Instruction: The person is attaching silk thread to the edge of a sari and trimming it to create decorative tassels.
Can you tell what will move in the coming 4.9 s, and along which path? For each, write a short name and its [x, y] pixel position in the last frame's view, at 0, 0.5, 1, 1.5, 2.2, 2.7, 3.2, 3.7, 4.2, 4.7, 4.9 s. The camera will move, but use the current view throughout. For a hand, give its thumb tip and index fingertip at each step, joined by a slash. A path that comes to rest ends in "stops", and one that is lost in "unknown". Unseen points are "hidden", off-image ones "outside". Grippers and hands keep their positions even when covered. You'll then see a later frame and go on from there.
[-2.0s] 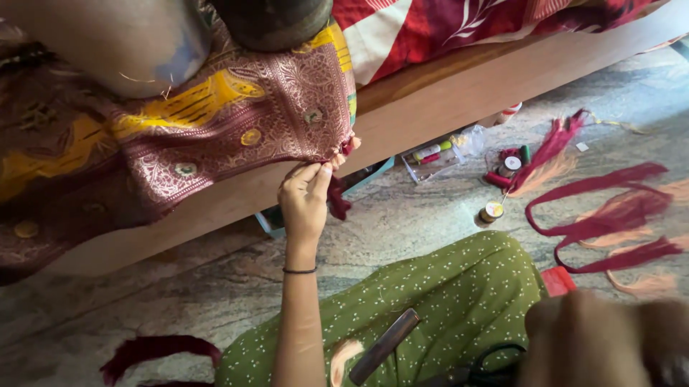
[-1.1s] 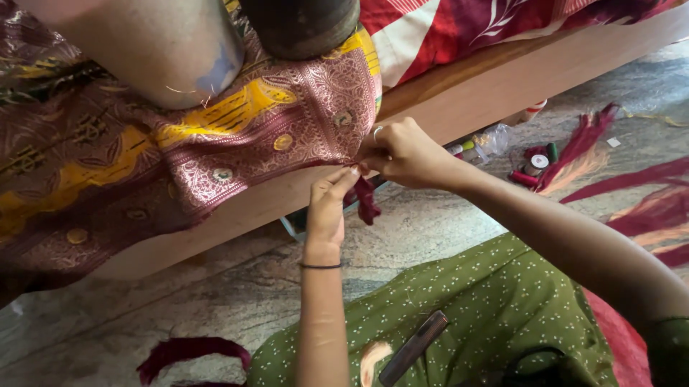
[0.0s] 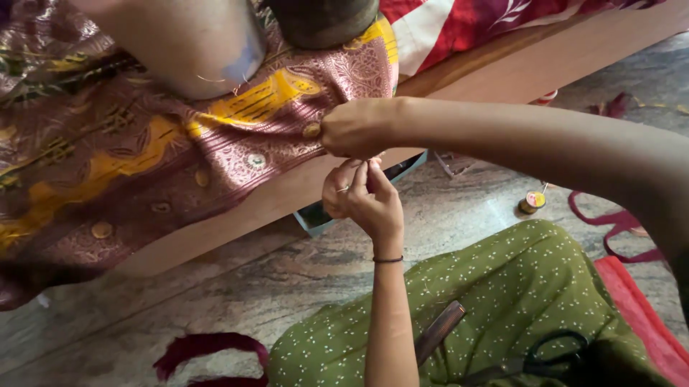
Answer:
maroon silk thread bundle: [370, 182] [382, 189] [358, 187] [368, 187] [382, 188] [358, 189] [375, 202] [382, 196] [389, 189] [387, 193] [385, 186]
pink and yellow brocade sari: [237, 129] [232, 136] [227, 143] [223, 147] [230, 149] [232, 142] [234, 136] [243, 136] [234, 143] stops
right hand: [350, 152]/[357, 143] [389, 169]/[374, 161] [380, 148]/[366, 157] [347, 161]/[338, 158] [378, 167]/[372, 156] [364, 154]/[354, 155] [372, 158]/[366, 152] [397, 163]/[379, 159] [392, 155]/[388, 149] [385, 158]/[380, 158] [379, 150]/[376, 157]

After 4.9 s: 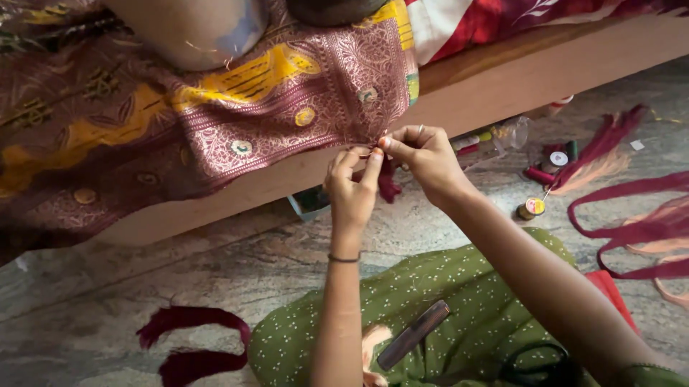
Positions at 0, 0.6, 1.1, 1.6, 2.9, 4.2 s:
maroon silk thread bundle: [388, 181] [402, 181] stops
left hand: [381, 154]/[374, 157] [373, 149]/[371, 145] [385, 156]/[383, 150] [382, 148]/[379, 147] [390, 151]/[388, 146] [382, 142]/[381, 148]
right hand: [385, 142]/[381, 148] [395, 143]/[392, 145] [395, 151]/[399, 147] [391, 156]/[394, 143] [407, 149]/[402, 125] [428, 130]/[427, 129]

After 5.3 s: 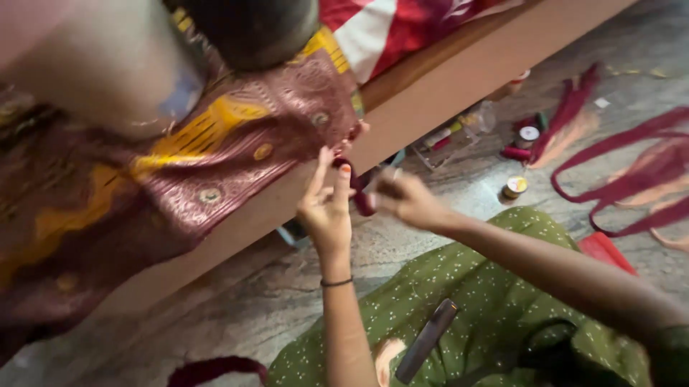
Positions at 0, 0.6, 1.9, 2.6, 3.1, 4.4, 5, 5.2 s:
maroon silk thread bundle: [358, 193] [357, 190] [355, 190] [358, 202] [359, 206] [353, 201] [352, 203] [353, 210]
black-handled scissors: [533, 353] [521, 382] [467, 240] [439, 232] [437, 231] [463, 170] [426, 156] [423, 158]
left hand: [335, 167]/[328, 147] [323, 166]/[322, 171] [315, 179]/[318, 179] [320, 183]/[319, 184] [324, 185]/[324, 187] [335, 175]/[349, 170] [337, 182]/[346, 171] [338, 182]/[347, 173]
right hand: [378, 205]/[379, 200] [559, 371]/[544, 363] [458, 261]/[478, 266] [446, 249]/[468, 256] [447, 251]/[463, 258] [487, 200]/[498, 183] [468, 187]/[479, 154] [459, 190]/[464, 153]

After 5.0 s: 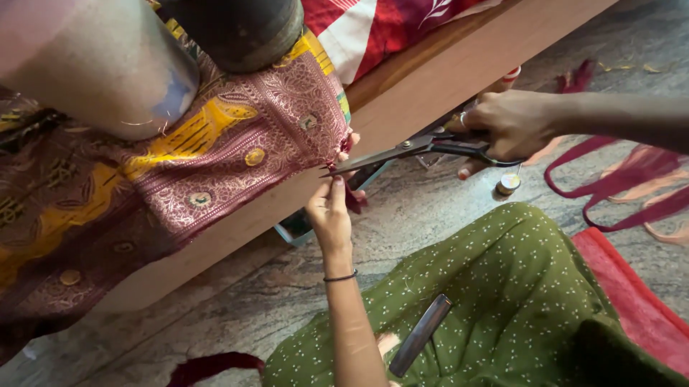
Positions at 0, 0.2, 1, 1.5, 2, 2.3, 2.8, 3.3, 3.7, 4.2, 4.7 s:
maroon silk thread bundle: [351, 197] [352, 203] [354, 206] [348, 200] [355, 212] [361, 219] [377, 226] [456, 249] [454, 255] stops
black-handled scissors: [420, 145] [417, 147] [417, 148] [504, 179] [525, 346] stops
pink and yellow brocade sari: [192, 170] [192, 170] [192, 170] [192, 170] [192, 170] [192, 170] [192, 170] [192, 170] [218, 173] [189, 179] [187, 174]
left hand: [337, 178]/[345, 168] [338, 178]/[346, 169] [340, 176]/[352, 174] [328, 175]/[340, 173] [336, 189]/[350, 185] [335, 204]/[346, 199] [338, 209]/[344, 204] [330, 204]/[327, 210] [350, 166]/[343, 154] [348, 160]/[352, 152] [363, 156]/[361, 156]
right hand: [464, 178]/[474, 147] [454, 181]/[459, 145] [463, 183]/[470, 146] [528, 204]/[536, 197] [502, 328]/[488, 309] [402, 251]/[402, 252] [417, 245]/[411, 244] [501, 278]/[500, 261] [407, 173]/[399, 156] [374, 125]/[366, 126] [371, 132]/[371, 120]

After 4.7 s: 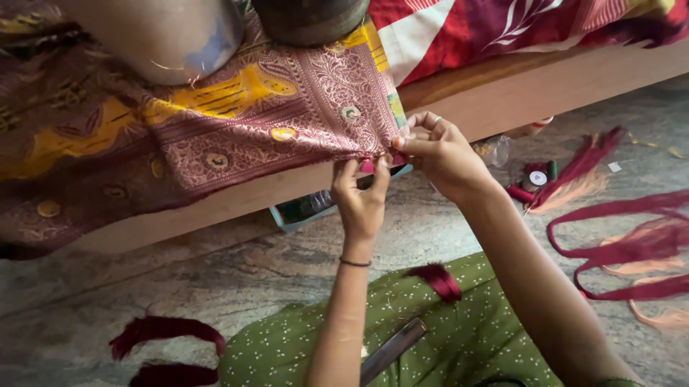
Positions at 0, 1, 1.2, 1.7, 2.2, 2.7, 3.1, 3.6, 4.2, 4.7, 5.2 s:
black-handled scissors: [491, 386] [491, 386] [491, 386] [491, 386] [491, 386] [491, 386] [491, 386] [491, 386] outside outside [467, 371]
pink and yellow brocade sari: [215, 131] [215, 130] [212, 129] [219, 126] [232, 129] [233, 129] [232, 133] [227, 135] [237, 134] [232, 122] [220, 118]
left hand: [386, 161]/[384, 160] [383, 154]/[386, 148] [388, 154]/[386, 149] [335, 162]/[353, 150] [375, 163]/[379, 157] [349, 159]/[350, 149] [349, 159]/[349, 153] [371, 153]/[381, 156] [384, 157]/[387, 155] [340, 145]/[343, 138] [348, 136]/[349, 133]
right hand: [401, 140]/[404, 128] [410, 132]/[404, 136] [407, 131]/[403, 138] [428, 212]/[428, 212] [398, 217]/[397, 206] [376, 155]/[376, 132] [375, 164]/[381, 138] [390, 157]/[394, 144] outside outside [503, 372]/[502, 362]

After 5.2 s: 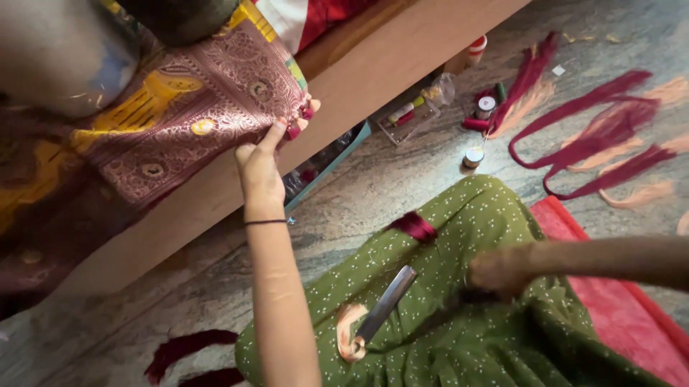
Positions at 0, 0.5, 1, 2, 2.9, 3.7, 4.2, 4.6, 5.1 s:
black-handled scissors: [458, 301] [413, 136] [390, 105] [376, 89] [388, 89] [383, 90] [382, 94] [392, 93] [373, 94]
left hand: [280, 120]/[281, 117] [285, 128]/[282, 120] [291, 139]/[289, 121] [292, 132]/[295, 109] [292, 132]/[293, 122] [298, 130]/[303, 124] stops
right hand: [498, 293]/[495, 285] [445, 160]/[443, 143] [445, 130]/[418, 103] [437, 104]/[412, 81] [443, 112]/[429, 97] [439, 116]/[427, 99] [440, 117]/[426, 95] [448, 113]/[427, 87] [435, 113]/[436, 98]

